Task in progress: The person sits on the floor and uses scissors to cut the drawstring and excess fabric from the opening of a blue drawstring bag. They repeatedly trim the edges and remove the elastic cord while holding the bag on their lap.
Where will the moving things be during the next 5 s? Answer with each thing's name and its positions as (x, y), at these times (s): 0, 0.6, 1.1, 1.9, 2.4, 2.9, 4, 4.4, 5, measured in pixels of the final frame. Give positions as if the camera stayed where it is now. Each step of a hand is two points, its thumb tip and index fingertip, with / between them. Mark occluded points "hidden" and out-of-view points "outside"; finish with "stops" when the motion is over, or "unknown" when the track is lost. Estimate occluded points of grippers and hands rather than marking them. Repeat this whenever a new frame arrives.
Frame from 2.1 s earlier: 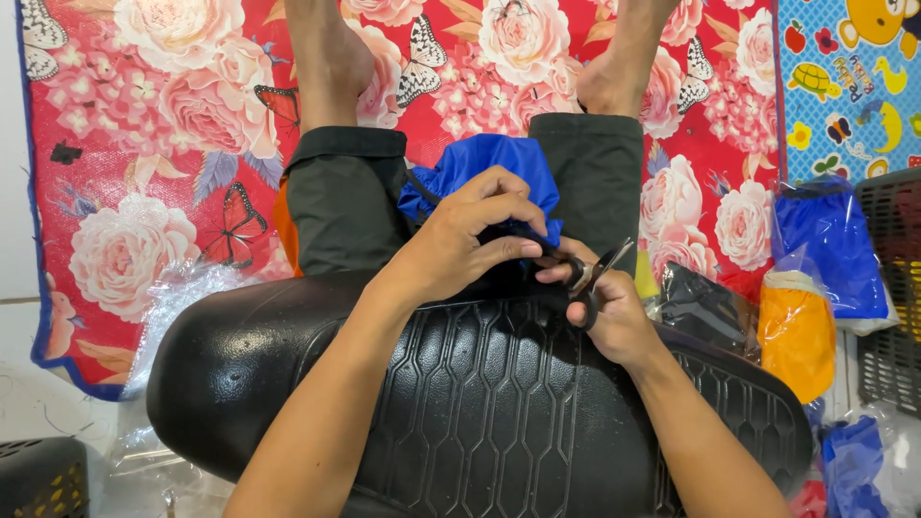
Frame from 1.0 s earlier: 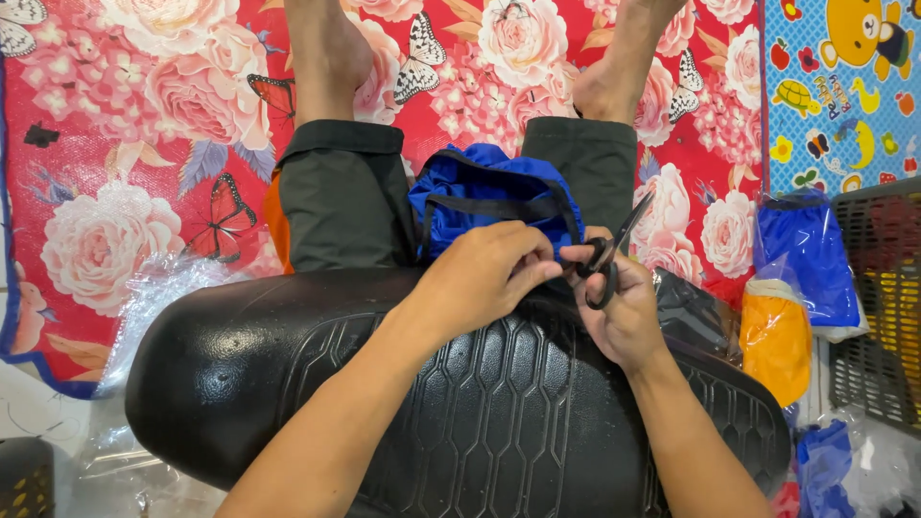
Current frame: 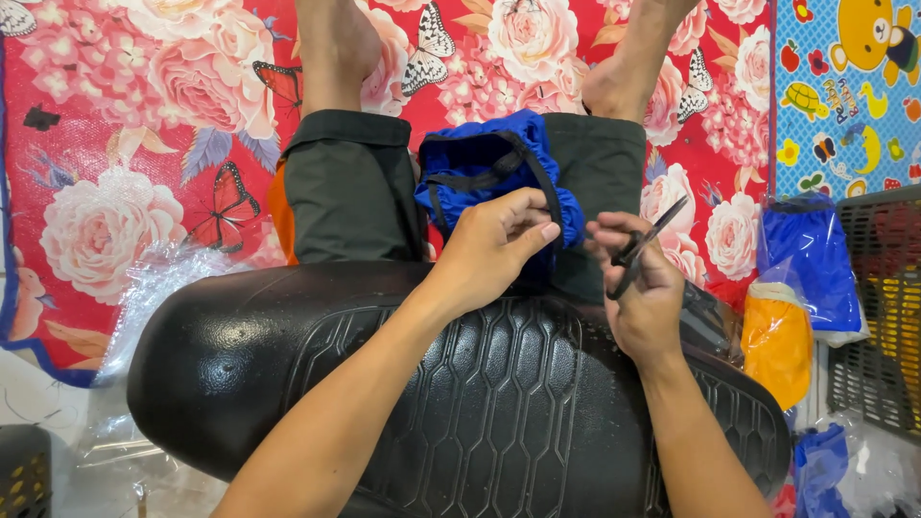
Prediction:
blue fabric cover with black trim: (498, 181) (498, 176) (503, 186) (498, 190) (496, 189) (492, 186) (502, 174) (516, 171) (506, 165)
black-handled scissors: (638, 248) (647, 263) (659, 285) (647, 280) (655, 282) (642, 263) (659, 245) (611, 248) (610, 241)
left hand: (549, 229)/(558, 214) (561, 242)/(569, 234) (569, 272)/(586, 261) (569, 271)/(577, 266) (565, 263)/(576, 256) (562, 270)/(572, 267) (531, 178)/(551, 180) (495, 160)/(524, 161) (449, 134)/(472, 142)
right hand: (602, 265)/(596, 229) (593, 264)/(645, 243) (590, 265)/(668, 258) (591, 258)/(641, 261) (592, 255)/(664, 259) (582, 255)/(638, 246) (616, 239)/(656, 226) (556, 260)/(611, 226) (560, 264)/(616, 220)

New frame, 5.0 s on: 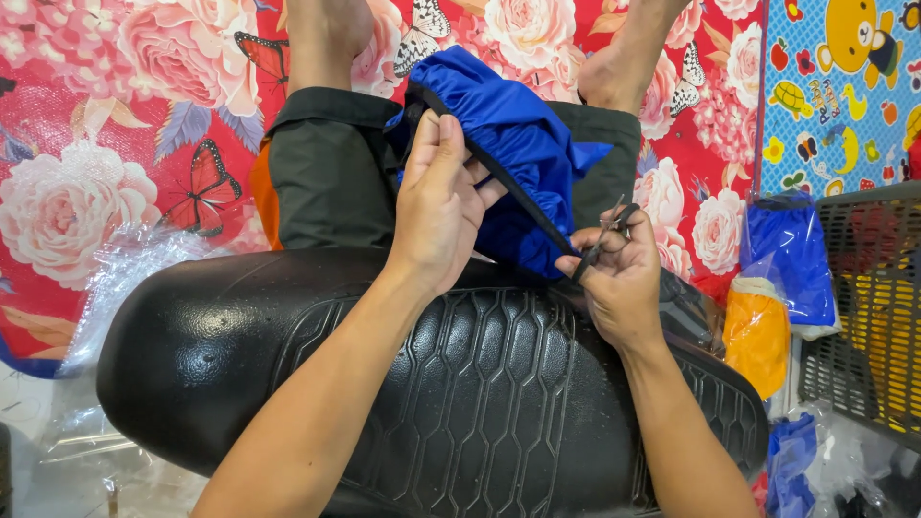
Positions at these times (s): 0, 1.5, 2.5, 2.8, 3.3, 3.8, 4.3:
blue fabric cover with black trim: (507, 155) (505, 148) (522, 148) (543, 157) (545, 178) (508, 188) (505, 187)
black-handled scissors: (604, 237) (693, 249) (707, 252) (736, 243) (724, 230) (709, 255) (650, 284)
left hand: (454, 119)/(476, 129) (559, 261)/(588, 200) (545, 265)/(569, 228) (535, 249)/(549, 234) (535, 239)/(555, 229) (540, 224)/(561, 224) (542, 222)/(549, 238)
right hand: (554, 259)/(611, 217) (650, 268)/(660, 216) (646, 240)/(701, 234) (695, 228)/(723, 228) (720, 216)/(713, 226) (654, 258)/(696, 234) (576, 273)/(651, 262)

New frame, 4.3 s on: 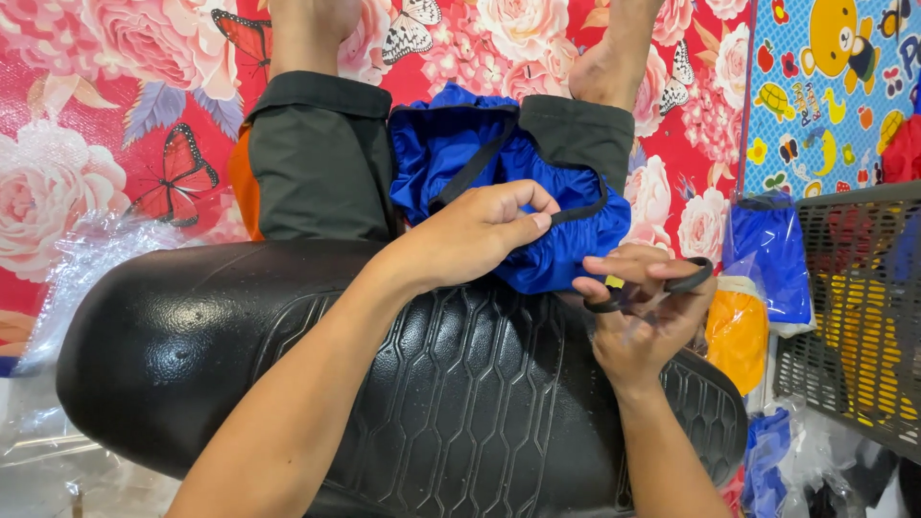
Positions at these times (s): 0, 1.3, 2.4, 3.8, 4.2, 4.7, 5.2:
blue fabric cover with black trim: (507, 184) (513, 176) (557, 208) (518, 204) (490, 194) (486, 190) (491, 199)
black-handled scissors: (651, 291) (772, 219) (807, 255) (736, 259) (613, 273) (584, 260) (624, 256)
left hand: (544, 223)/(550, 239) (537, 203)/(556, 205) (541, 198)/(497, 241) (528, 226)/(564, 207) (531, 202)/(560, 183) (542, 216)/(566, 188) (545, 189)/(527, 198)
right hand: (576, 276)/(652, 268) (762, 208)/(758, 214) (761, 247)/(799, 223) (702, 250)/(727, 236) (541, 276)/(614, 260) (546, 272)/(601, 246) (574, 259)/(632, 241)

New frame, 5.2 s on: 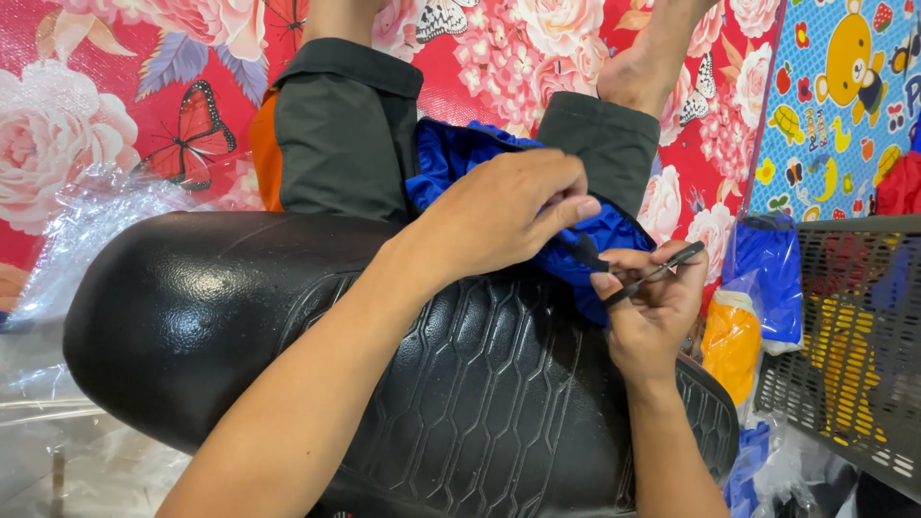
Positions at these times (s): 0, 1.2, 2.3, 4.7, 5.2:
blue fabric cover with black trim: (525, 204) (515, 203) (524, 210) (501, 186) (486, 158)
black-handled scissors: (651, 275) (645, 258) (663, 290) hidden hidden
left hand: (591, 201)/(567, 208) (602, 283)/(609, 272) (588, 272)/(580, 265) (567, 218)/(549, 209) (542, 189)/(531, 184)
right hand: (598, 272)/(660, 260) (614, 274)/(631, 240) (593, 268)/(669, 277) unknown

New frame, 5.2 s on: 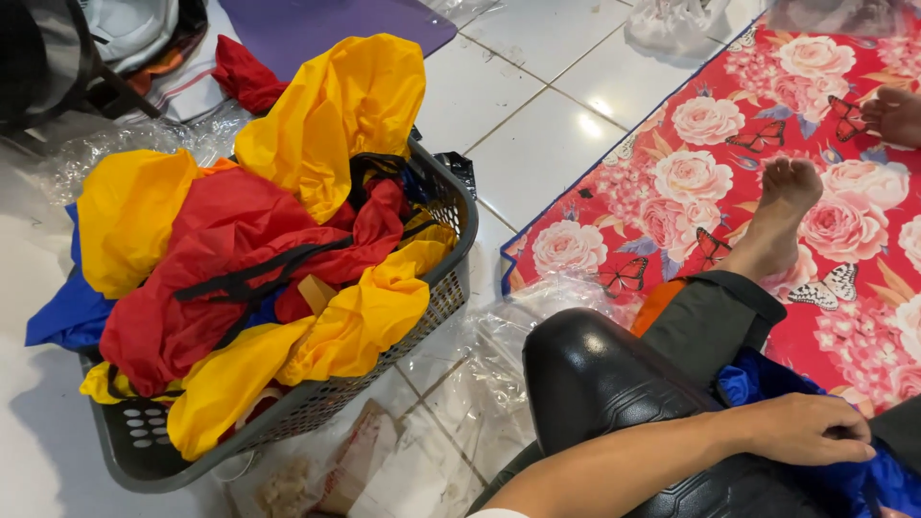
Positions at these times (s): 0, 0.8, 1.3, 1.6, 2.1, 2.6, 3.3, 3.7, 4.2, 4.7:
blue fabric cover with black trim: (806, 410) (812, 482) (825, 505) (838, 500) (835, 493) (839, 494) (836, 483) (837, 486) (860, 498) (862, 492)
left hand: (861, 453)/(852, 454) (855, 456)/(851, 459) (838, 475)/(838, 465) (839, 463)/(830, 464) (831, 453)/(828, 455) (834, 458)/(830, 455) (837, 457)/(830, 453) (844, 453)/(836, 452) (840, 465)/(856, 460) (865, 466)/(868, 469)

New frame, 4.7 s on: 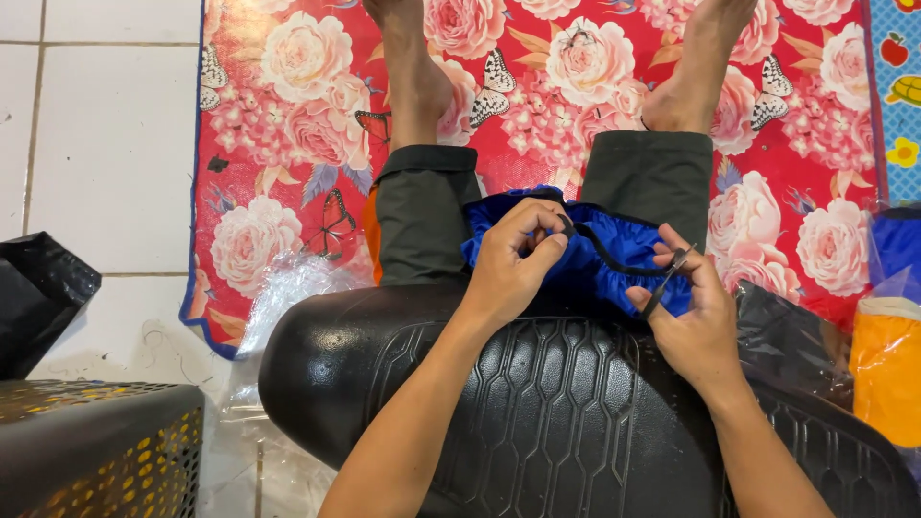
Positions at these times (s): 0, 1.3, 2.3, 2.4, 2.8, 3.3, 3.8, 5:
blue fabric cover with black trim: (578, 252) (582, 248) (591, 238) (591, 238) (590, 240) (596, 248) (591, 251) (588, 247)
black-handled scissors: (666, 281) (648, 278) (641, 277) (639, 276) (644, 274) (643, 277) (644, 278) (671, 275)
left hand: (563, 238)/(567, 239) (584, 245)/(591, 248) (576, 226)/(594, 240) (576, 222)/(596, 239) (573, 215)/(590, 241) (604, 238)/(605, 248) (611, 243)/(610, 253) (609, 249)/(611, 249)
right hand: (624, 289)/(656, 266) (644, 292)/(678, 277) (624, 304)/(659, 279) (615, 306)/(651, 280) (621, 303)/(658, 276) (618, 306)/(652, 281) (615, 300)/(657, 278) (632, 292)/(673, 271)

